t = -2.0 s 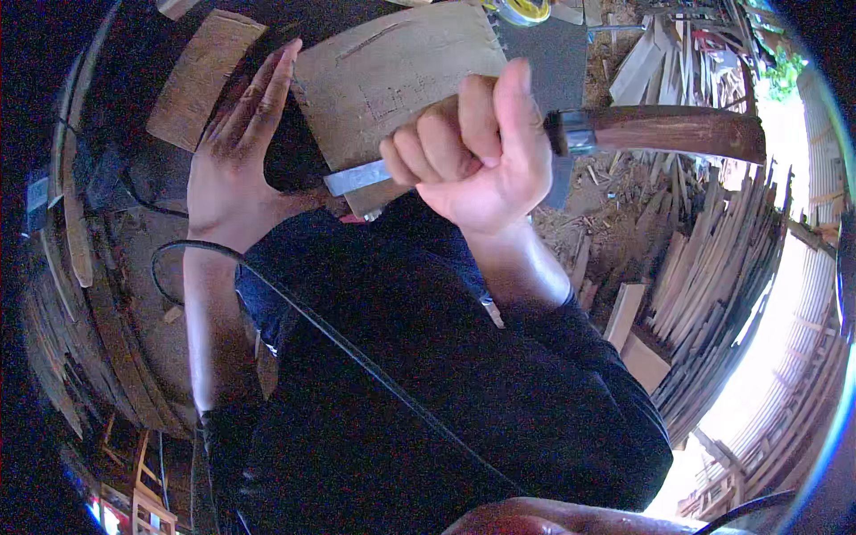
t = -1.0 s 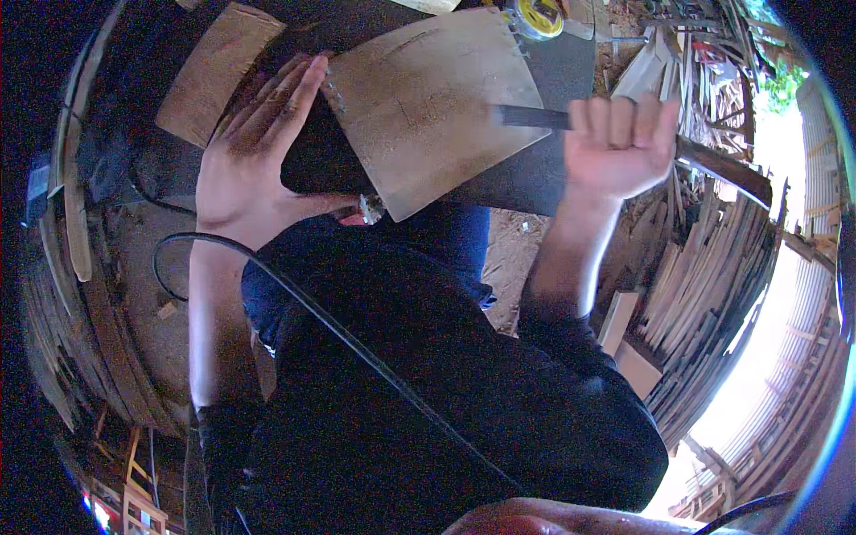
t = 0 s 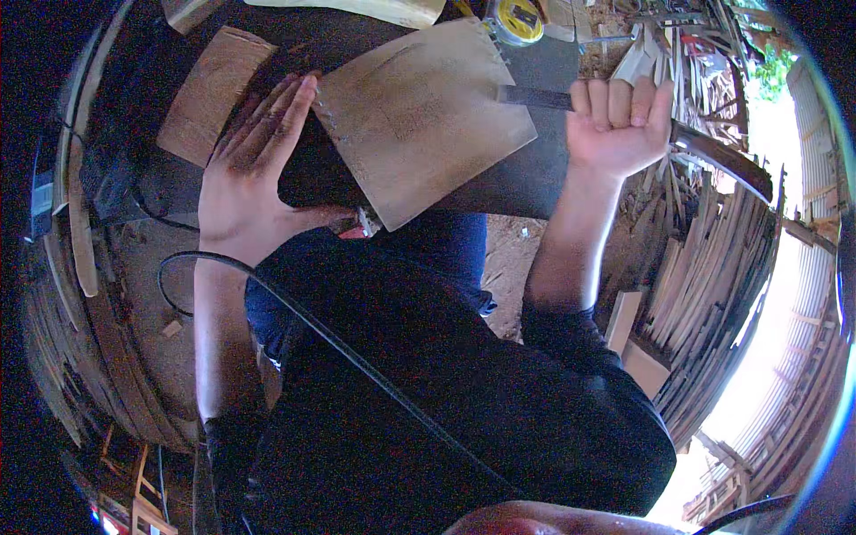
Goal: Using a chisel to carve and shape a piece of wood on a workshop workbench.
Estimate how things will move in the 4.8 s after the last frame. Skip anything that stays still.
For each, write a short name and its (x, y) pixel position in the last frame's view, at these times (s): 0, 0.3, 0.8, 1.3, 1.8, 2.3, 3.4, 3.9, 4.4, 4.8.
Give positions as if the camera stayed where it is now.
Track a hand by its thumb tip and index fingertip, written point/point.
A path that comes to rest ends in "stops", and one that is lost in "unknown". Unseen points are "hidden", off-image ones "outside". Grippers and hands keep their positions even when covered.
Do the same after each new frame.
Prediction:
chisel with wooden handle: (653, 123) (599, 107) (581, 96) (564, 113) (556, 135) (545, 131) (600, 161) (624, 158) (598, 175) (560, 200)
square wooden board: (421, 116) (396, 126) (394, 127) (403, 127) (397, 126) (394, 131) (411, 127) (401, 136) (396, 144) (392, 147)
left hand: (329, 203)/(312, 74) (316, 215)/(293, 89) (315, 218)/(287, 93) (318, 220)/(300, 95) (317, 220)/(299, 96) (317, 222)/(293, 98) (319, 214)/(302, 87) (314, 221)/(298, 96) (308, 230)/(280, 106) (305, 224)/(283, 104)
right hand: (666, 82)/(632, 121) (616, 49)/(576, 112) (584, 28)/(541, 101) (568, 46)/(527, 130) (565, 68)/(526, 156) (556, 66)/(516, 151) (617, 102)/(591, 174) (646, 112)/(618, 172) (620, 126)/(595, 186) (561, 142)/(525, 222)

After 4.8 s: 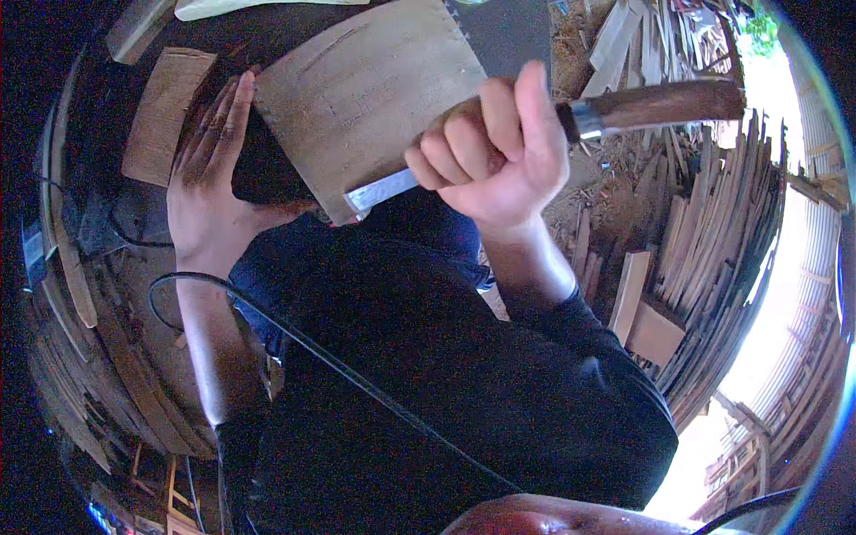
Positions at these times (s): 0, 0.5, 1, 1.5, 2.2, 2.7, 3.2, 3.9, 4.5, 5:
chisel with wooden handle: (551, 128) (506, 136) (537, 86) (566, 58) (579, 52) (565, 50) (550, 44) (598, 94) (623, 168) (590, 164)
square wooden board: (372, 102) (359, 100) (360, 96) (355, 90) (357, 110) (356, 108) (342, 108) (375, 101) (374, 123) (363, 120)
left hand: (290, 191)/(256, 68) (288, 197)/(245, 80) (283, 195)/(244, 74) (276, 196)/(234, 75) (276, 204)/(228, 84) (287, 199)/(234, 79) (267, 158)/(238, 82) (292, 191)/(259, 66) (302, 211)/(266, 126) (321, 224)/(290, 93)
right hand: (544, 68)/(516, 156) (494, 67)/(467, 167) (553, 27)/(522, 109) outside/(533, 69) (573, 2)/(537, 51) outside/(533, 57) outside/(525, 53) (621, 42)/(584, 98) (644, 118)/(594, 160) (599, 109)/(544, 158)

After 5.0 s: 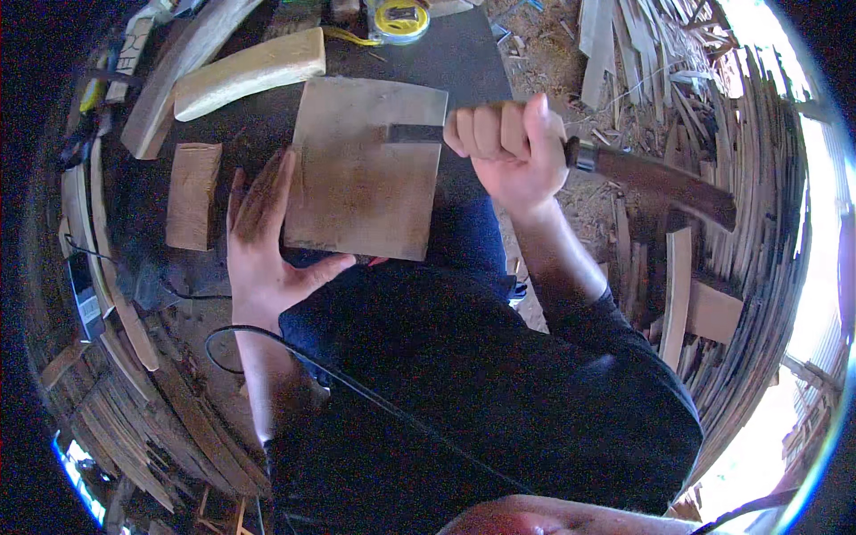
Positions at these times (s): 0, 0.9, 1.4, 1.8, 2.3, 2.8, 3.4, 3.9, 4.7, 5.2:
chisel with wooden handle: (562, 151) (510, 169) (500, 186) (528, 219) (500, 236) (504, 237) (500, 235) (470, 244) (484, 192) (517, 156)
square wooden board: (365, 165) (369, 164) (367, 163) (371, 162) (370, 162) (374, 157) (379, 150) (356, 150) (340, 155) (333, 151)
left hand: (350, 256)/(300, 156) (350, 244)/(299, 147) (355, 246)/(298, 143) stops
right hand: (551, 98)/(522, 158) (493, 115)/(472, 183) (487, 144)/(470, 204) (536, 183)/(504, 227) (508, 204)/(478, 251) (507, 201)/(481, 256) (468, 207)/(461, 248) (387, 253)/(394, 235) (431, 184)/(441, 182) (448, 123)/(446, 158)

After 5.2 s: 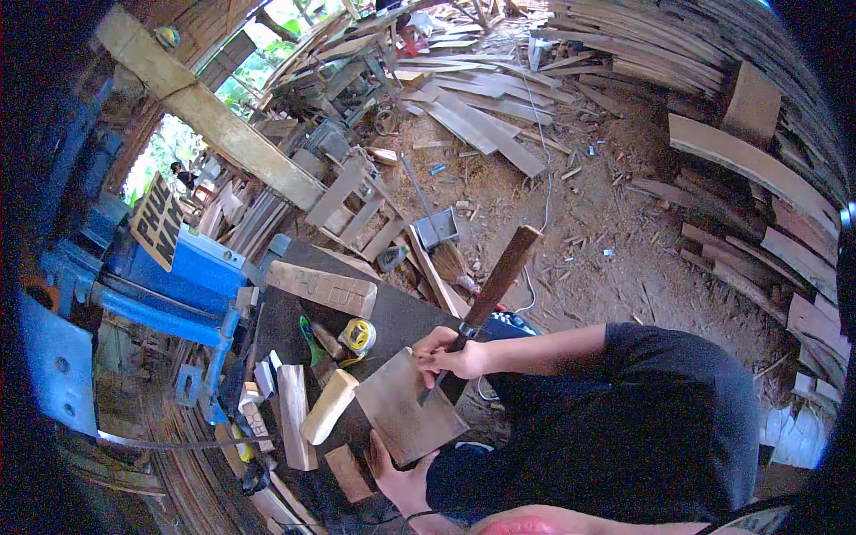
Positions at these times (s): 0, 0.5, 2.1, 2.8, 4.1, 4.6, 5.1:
chisel with wooden handle: (468, 329) (448, 329) (449, 319) (457, 338) (443, 391) (431, 384) (430, 376)
square wooden board: (408, 408) (401, 408) (397, 400) (388, 392) stops
left hand: (438, 453)/(374, 434) (431, 451)/(366, 434) (422, 445)/(366, 429) (396, 434)/(354, 428) stops
right hand: (417, 361)/(439, 371) (402, 354)/(416, 368) (399, 341)/(417, 354) (413, 371)/(410, 369) (398, 425)/(404, 412) (392, 422)/(393, 413) (388, 419)/(388, 409)

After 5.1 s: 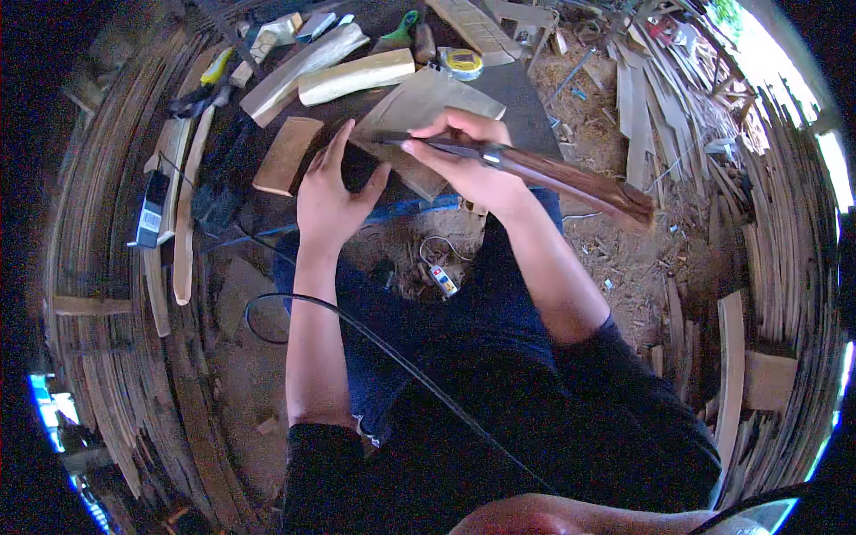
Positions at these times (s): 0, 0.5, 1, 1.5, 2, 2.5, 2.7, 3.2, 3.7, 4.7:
chisel with wooden handle: (492, 156) (520, 188) (504, 165) (486, 148) (495, 162) (539, 188) (526, 134) (571, 234) (522, 199) (558, 220)
square wooden board: (428, 131) (427, 132) (423, 131) (429, 131) (423, 130) (427, 128) (415, 121) (422, 143) (423, 167) (430, 163)
left hand: (384, 166)/(347, 122) (384, 172)/(347, 125) (386, 172)/(348, 125) (386, 174)/(347, 126) (390, 164)/(352, 126) (389, 164)/(351, 128) (383, 163)/(348, 131) (376, 169)/(351, 159) (374, 182)/(356, 162) (374, 182)/(356, 161)
right hand: (406, 146)/(417, 139) (432, 169)/(444, 161) (426, 150)/(435, 141) (417, 137)/(426, 130) (425, 139)/(435, 134) (458, 157)/(470, 154) (448, 131)/(461, 127) (495, 185)/(504, 180) (451, 169)/(464, 163) (478, 185)/(490, 176)

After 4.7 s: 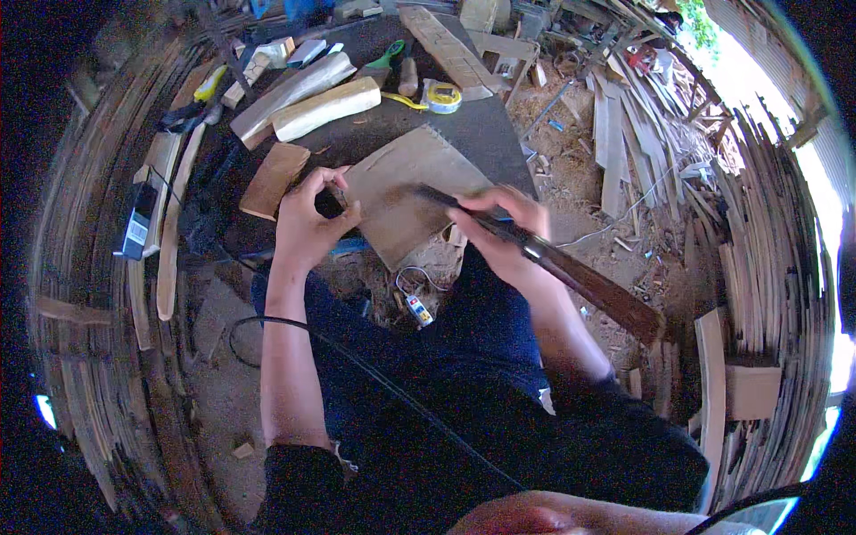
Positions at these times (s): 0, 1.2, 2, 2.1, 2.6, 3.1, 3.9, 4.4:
chisel with wooden handle: (532, 249) (574, 242) (540, 278) (504, 254) (523, 287) (521, 285) (520, 270) (526, 267)
right hand: (457, 214)/(468, 206) (491, 219)/(501, 211) (454, 246)/(467, 240) (430, 228)/(442, 221) (437, 249)/(451, 240) (437, 249)/(451, 242) (443, 238)/(458, 230) (448, 239)/(464, 234)

